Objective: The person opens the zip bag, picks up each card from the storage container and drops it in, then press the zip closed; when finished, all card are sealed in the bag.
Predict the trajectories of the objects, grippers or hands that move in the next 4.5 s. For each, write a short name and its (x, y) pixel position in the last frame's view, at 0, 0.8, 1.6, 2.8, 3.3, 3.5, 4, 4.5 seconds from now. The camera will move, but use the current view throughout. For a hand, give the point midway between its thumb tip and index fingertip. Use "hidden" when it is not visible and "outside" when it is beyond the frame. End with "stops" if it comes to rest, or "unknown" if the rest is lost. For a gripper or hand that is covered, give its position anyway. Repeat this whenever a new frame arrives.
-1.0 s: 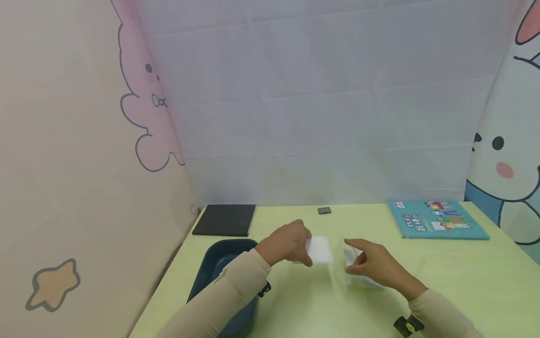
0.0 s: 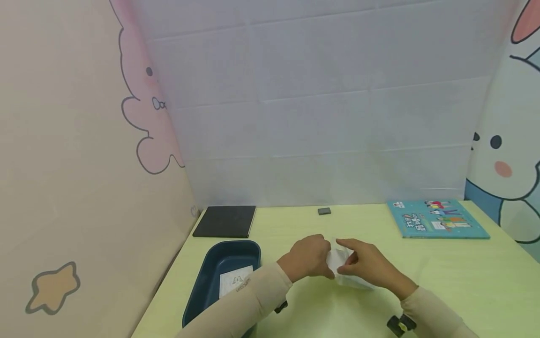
white paper card with writing: (235, 281) (235, 281) (235, 281) (235, 281) (241, 278) (243, 280) (242, 277) (245, 254)
left hand: (330, 266) (335, 276) (260, 253) (236, 285) (236, 279) (235, 281) (233, 280) (236, 258)

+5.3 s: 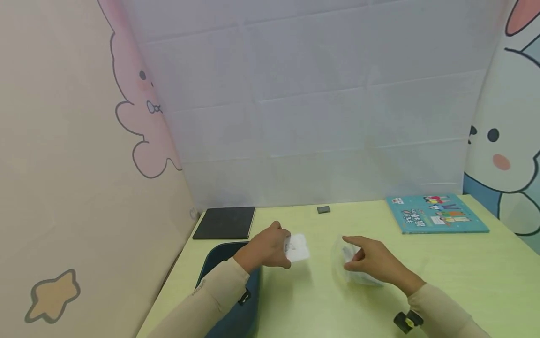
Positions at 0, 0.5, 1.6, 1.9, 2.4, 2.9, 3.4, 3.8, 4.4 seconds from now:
clear zip bag: (354, 263) (351, 265) (354, 266) (351, 266) (348, 265) (334, 258) (330, 251) (332, 255) (334, 262)
white paper card with writing: (295, 248) (327, 255) (336, 261) (341, 263) hidden hidden hidden hidden hidden
left hand: (290, 251) (316, 259) (322, 263) (331, 269) (325, 255) (322, 250) (321, 237) (316, 233) (326, 239)
right hand: (341, 251) (337, 253) (338, 254) (334, 255) (336, 254) (338, 258) (345, 231) (347, 227) (334, 240)

